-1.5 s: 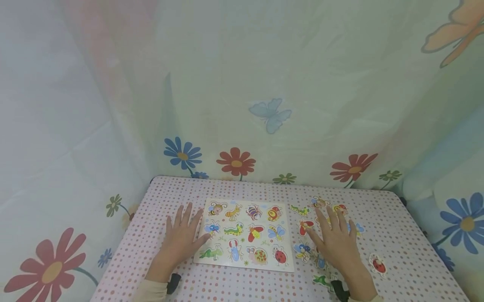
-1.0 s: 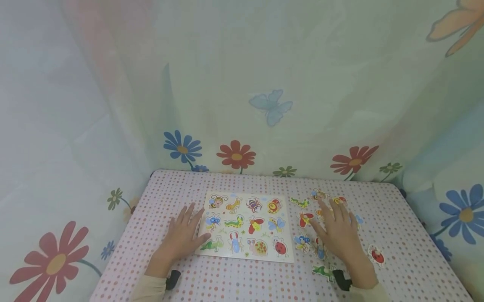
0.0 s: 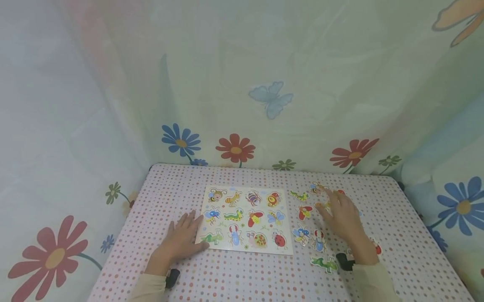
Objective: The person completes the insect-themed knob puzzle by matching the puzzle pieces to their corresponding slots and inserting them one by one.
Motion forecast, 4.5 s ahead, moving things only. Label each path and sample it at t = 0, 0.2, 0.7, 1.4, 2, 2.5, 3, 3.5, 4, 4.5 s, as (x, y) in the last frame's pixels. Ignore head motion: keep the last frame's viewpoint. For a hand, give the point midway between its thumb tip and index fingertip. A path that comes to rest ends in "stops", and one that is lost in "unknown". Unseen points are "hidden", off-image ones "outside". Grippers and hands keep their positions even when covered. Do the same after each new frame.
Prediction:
striped bee puzzle piece: (316, 189) (316, 189) (316, 189) (317, 189) (317, 190) (313, 188) (298, 187) (275, 187) (252, 189) (229, 191)
right hand: (333, 199) (334, 195) (336, 182) (330, 188) (330, 189) (328, 187) (311, 186) (289, 186) (263, 190) (241, 190)

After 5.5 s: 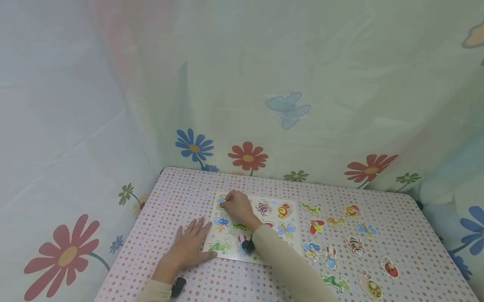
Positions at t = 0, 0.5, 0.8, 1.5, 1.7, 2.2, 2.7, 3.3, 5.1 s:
right hand: (235, 203) (235, 203) (237, 199) (259, 199) (269, 201) (301, 200) (326, 202) (348, 206) (348, 222)

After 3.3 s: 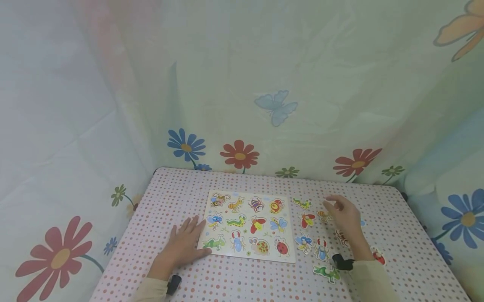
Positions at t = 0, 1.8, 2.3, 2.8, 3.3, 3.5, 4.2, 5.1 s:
orange ant puzzle piece: (324, 216) (325, 214) (323, 215) (309, 214) (290, 210) (282, 207) (255, 203) (235, 205)
right hand: (337, 200) (338, 215) (335, 214) (321, 211) (304, 207) (296, 204) (265, 201) (247, 203)

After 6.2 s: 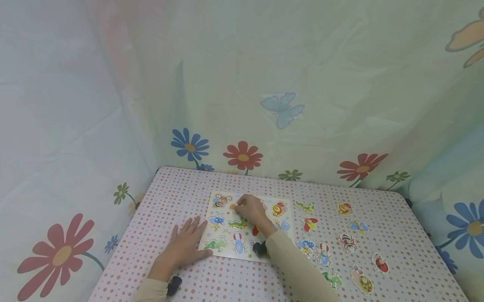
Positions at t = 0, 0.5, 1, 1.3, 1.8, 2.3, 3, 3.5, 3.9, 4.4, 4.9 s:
right hand: (247, 207) (252, 205) (266, 202) (275, 202) (298, 205) (323, 213) (354, 226) (360, 236) (359, 240) stops

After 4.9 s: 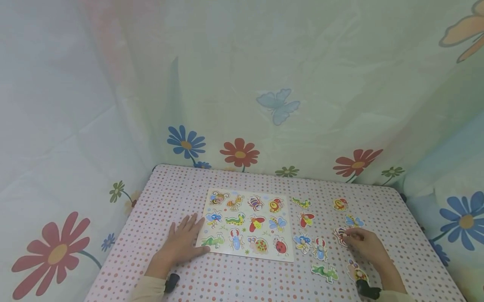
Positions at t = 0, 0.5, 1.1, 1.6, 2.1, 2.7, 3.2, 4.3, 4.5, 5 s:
striped spider puzzle piece: (343, 237) (333, 232) (314, 222) (295, 213) (276, 206) (259, 202) (255, 203) stops
right hand: (355, 235) (346, 229) (324, 220) (306, 211) (289, 204) (271, 201) (266, 201) (265, 202) (265, 202) (270, 198)

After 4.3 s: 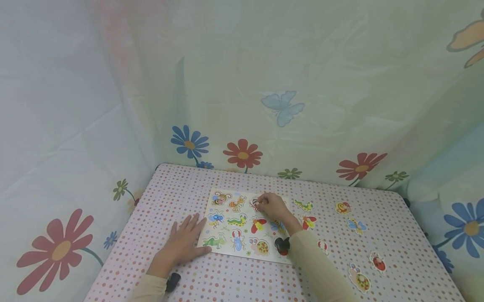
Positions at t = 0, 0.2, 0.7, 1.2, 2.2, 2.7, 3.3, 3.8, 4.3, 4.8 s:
right hand: (267, 204) (267, 204) (272, 199) (281, 199) (311, 202) (332, 199) (355, 201) (360, 206) (358, 209) (356, 209)

